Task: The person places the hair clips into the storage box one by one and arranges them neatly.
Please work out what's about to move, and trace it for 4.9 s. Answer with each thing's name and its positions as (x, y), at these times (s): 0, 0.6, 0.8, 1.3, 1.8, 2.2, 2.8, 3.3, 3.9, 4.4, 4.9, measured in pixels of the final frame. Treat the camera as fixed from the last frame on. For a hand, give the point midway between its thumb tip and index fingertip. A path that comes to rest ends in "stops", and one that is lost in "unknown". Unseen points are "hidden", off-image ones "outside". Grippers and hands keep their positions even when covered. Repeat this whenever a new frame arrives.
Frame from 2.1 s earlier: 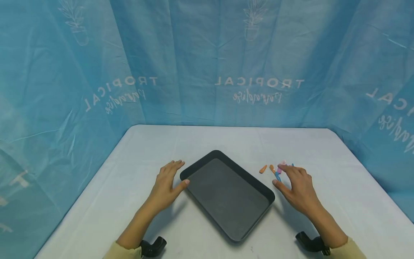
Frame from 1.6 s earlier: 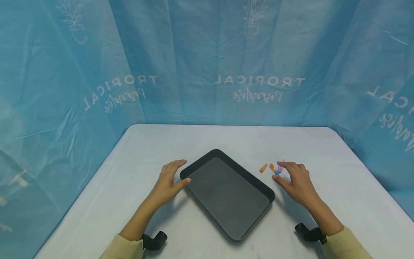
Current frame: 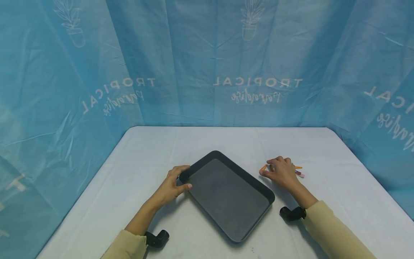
orange hair clip: (263, 169) (263, 169) (263, 169) (263, 168) (262, 159) (254, 154) (236, 154) (221, 160) (210, 173) (205, 187) (202, 194)
right hand: (259, 167) (259, 168) (258, 168) (258, 167) (256, 160) (249, 154) (230, 153) (214, 161) (204, 174) (199, 187) (196, 194)

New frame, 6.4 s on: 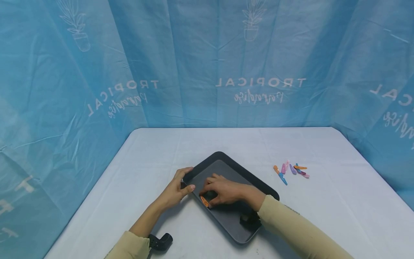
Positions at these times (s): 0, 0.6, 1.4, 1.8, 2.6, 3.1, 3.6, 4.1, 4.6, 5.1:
right hand: (199, 201) (200, 201) (206, 188) (218, 176) (248, 163) (261, 161) (273, 163) (277, 165) stops

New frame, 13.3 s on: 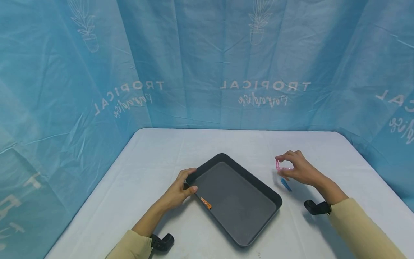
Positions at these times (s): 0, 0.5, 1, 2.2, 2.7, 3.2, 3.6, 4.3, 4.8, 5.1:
pink hair clip: (278, 165) (261, 164) (246, 166) (216, 183) (211, 191) (211, 197) (210, 199) stops
right hand: (271, 166) (255, 164) (239, 165) (210, 181) (205, 190) (204, 196) stops

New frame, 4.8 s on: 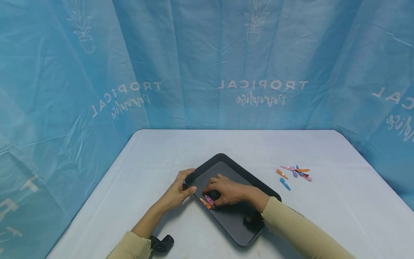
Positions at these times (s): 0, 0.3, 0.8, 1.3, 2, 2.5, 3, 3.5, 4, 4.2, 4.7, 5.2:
right hand: (203, 199) (203, 198) (210, 187) (226, 172) (252, 161) (272, 161) (288, 165) (297, 170) (299, 172) (297, 171) stops

